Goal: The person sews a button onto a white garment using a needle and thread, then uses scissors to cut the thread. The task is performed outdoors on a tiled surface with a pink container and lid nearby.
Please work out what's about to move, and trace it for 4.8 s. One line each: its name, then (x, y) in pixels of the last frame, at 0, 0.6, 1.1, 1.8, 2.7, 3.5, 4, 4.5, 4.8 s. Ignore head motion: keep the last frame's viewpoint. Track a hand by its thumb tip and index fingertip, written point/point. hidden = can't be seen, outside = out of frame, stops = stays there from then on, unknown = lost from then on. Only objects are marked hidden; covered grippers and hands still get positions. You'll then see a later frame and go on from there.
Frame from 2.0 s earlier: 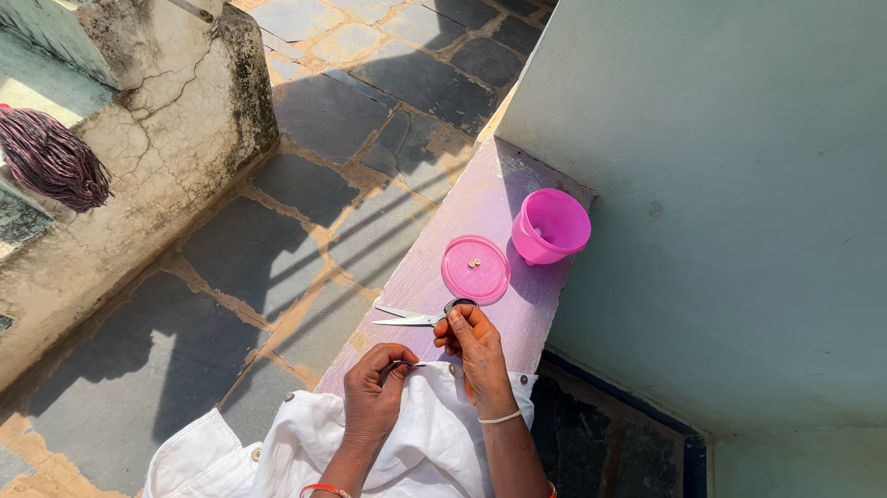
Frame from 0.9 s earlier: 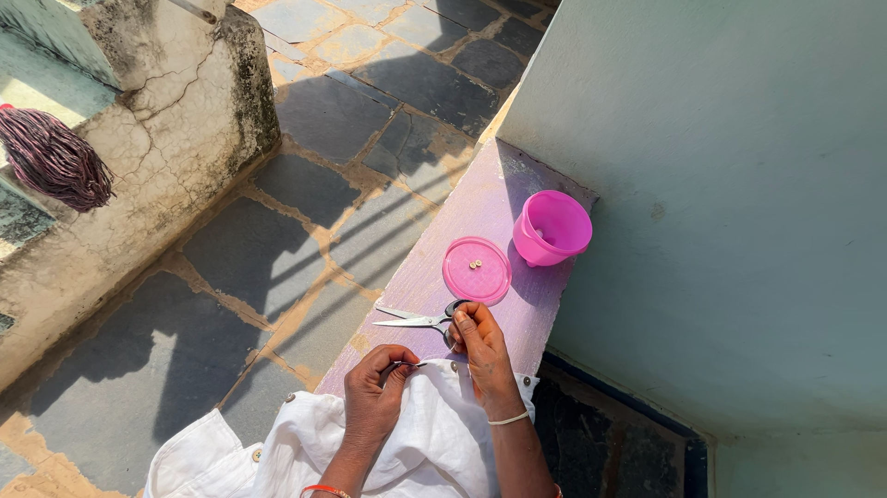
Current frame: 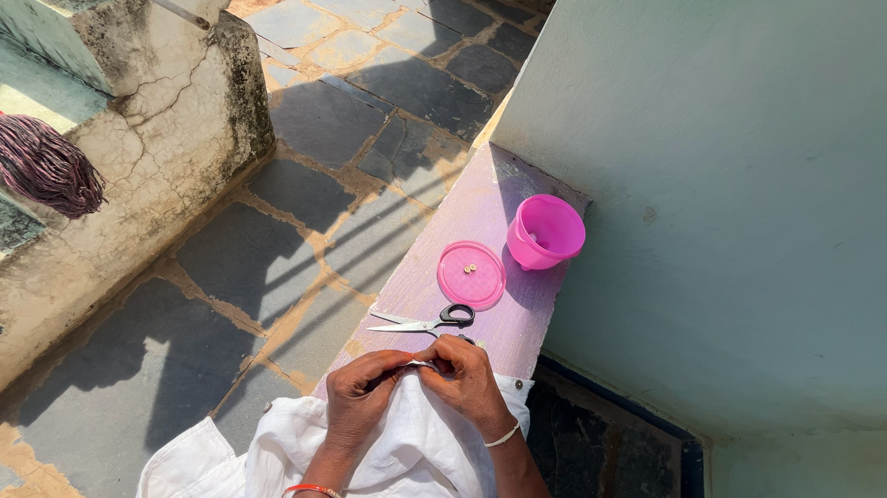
sewing needle with thread: (420, 360) (461, 311) (445, 307) (420, 346) (417, 354) stops
left hand: (404, 372)/(409, 356) (418, 379)/(423, 368) (412, 375)/(418, 369) (411, 372)/(407, 363) (413, 369)/(413, 364) (405, 363)/(407, 358) stops
right hand: (420, 371)/(419, 360) (470, 309)/(455, 311) (448, 307)/(438, 314) (436, 347)/(425, 346) (429, 352)/(424, 352) (428, 353)/(420, 351) (423, 353)/(417, 351) (422, 348)/(415, 348) (430, 345)/(428, 334)

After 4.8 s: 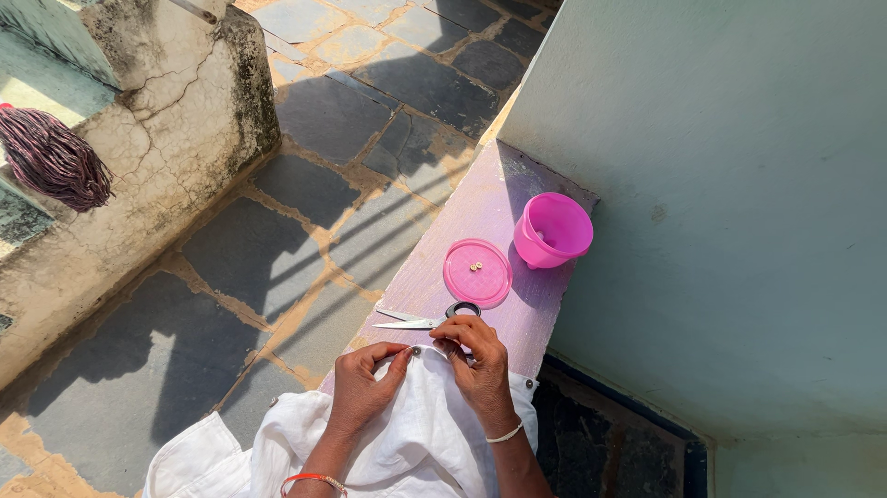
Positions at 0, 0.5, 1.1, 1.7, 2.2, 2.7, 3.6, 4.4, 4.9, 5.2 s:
sewing needle with thread: (417, 353) (412, 356) (415, 364) (415, 360) (422, 366) (438, 365) (434, 367) (447, 361) (439, 361) (420, 360)
right hand: (437, 343)/(435, 332) (414, 364)/(420, 354) (415, 372)/(419, 365) (413, 367)/(420, 363) (417, 373)/(427, 377) (439, 373)/(448, 369) (434, 371)/(438, 374) (451, 365)/(452, 365) (442, 367)/(442, 368) (426, 368)/(428, 365)

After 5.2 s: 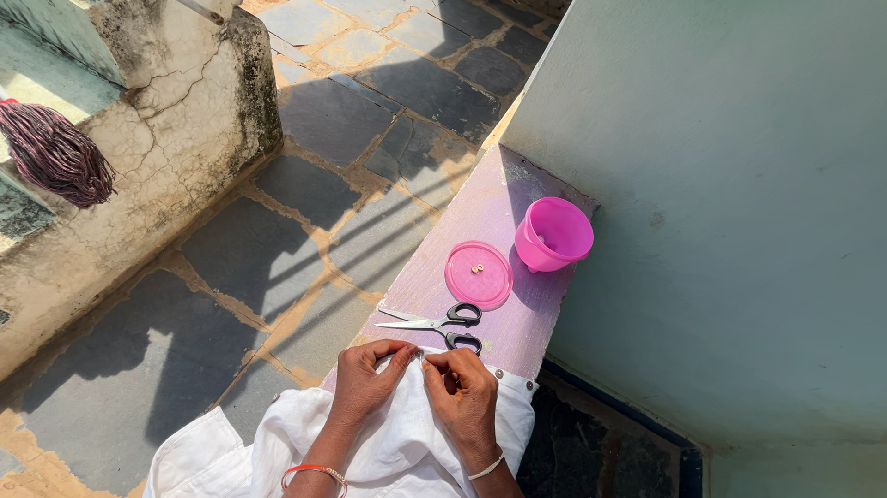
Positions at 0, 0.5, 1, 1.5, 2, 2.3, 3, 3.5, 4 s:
sewing needle with thread: (421, 358) (422, 359) (422, 357) (420, 357) (414, 351) (417, 353) (412, 348) (420, 331) (415, 344)
right hand: (427, 366)/(429, 363) (424, 370)/(429, 368) (423, 369)/(428, 369) (421, 367)/(427, 365) (416, 375)/(418, 352) (414, 372)/(419, 353) (417, 351)/(413, 352) (428, 330)/(420, 331) (425, 341)/(421, 342)

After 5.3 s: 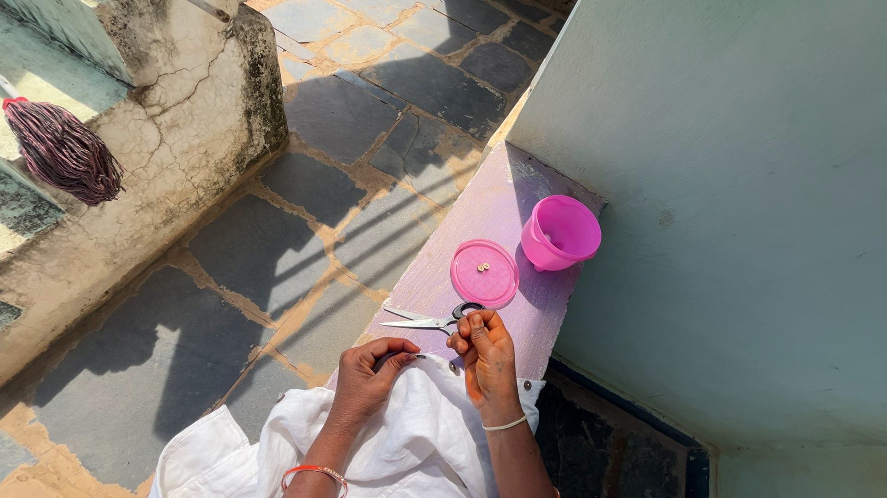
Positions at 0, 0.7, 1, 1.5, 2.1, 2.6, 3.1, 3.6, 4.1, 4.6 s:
sewing needle with thread: (468, 315) (450, 322) (429, 336) (426, 347) stops
right hand: (479, 314)/(471, 320) (454, 321)/(451, 321) (450, 344)/(436, 336) (445, 347)/(435, 343) (445, 353)/(432, 345) (444, 351)/(433, 346) (440, 349)/(433, 346) (438, 348)/(434, 343) (433, 353)/(431, 345) (435, 346)/(442, 333)

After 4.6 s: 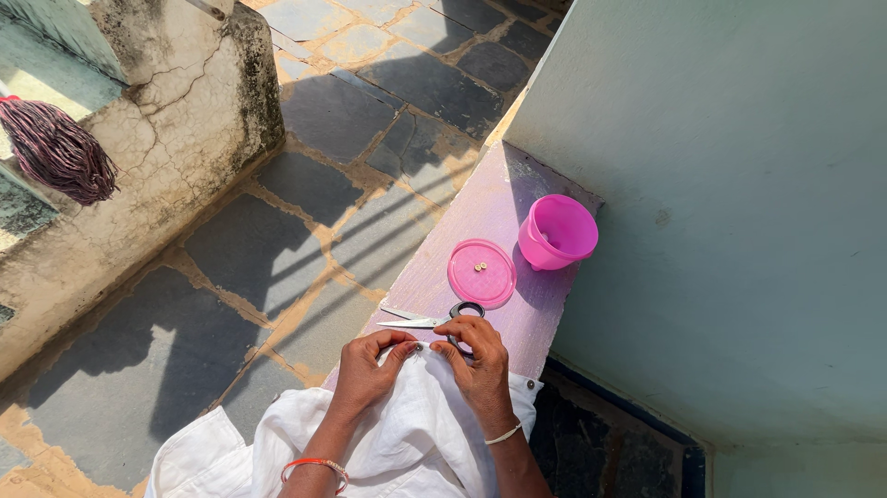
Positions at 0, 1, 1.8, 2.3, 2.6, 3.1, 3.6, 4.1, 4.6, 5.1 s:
sewing needle with thread: (419, 349) (421, 355) (428, 357) (443, 358) (449, 360) (455, 359) (461, 357) stops
right hand: (432, 344)/(439, 331) (424, 365)/(429, 360) (428, 367)/(436, 361) (443, 364)/(454, 362) (446, 364)/(457, 363) (457, 361)/(462, 359) (463, 360)/(469, 358) stops

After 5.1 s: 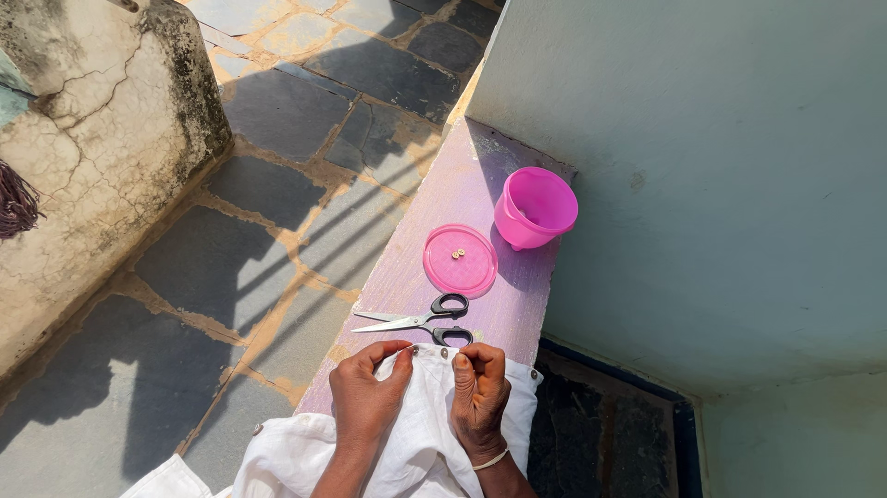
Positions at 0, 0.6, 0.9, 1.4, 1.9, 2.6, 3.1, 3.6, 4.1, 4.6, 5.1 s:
sewing needle with thread: (456, 354) (454, 358) (430, 354) (423, 352) (434, 350) (423, 364) stops
right hand: (458, 358)/(464, 353) (457, 361)/(464, 361) (433, 360)/(438, 351) (428, 353)/(428, 344) (442, 346)/(440, 338) (425, 367)/(435, 369) stops

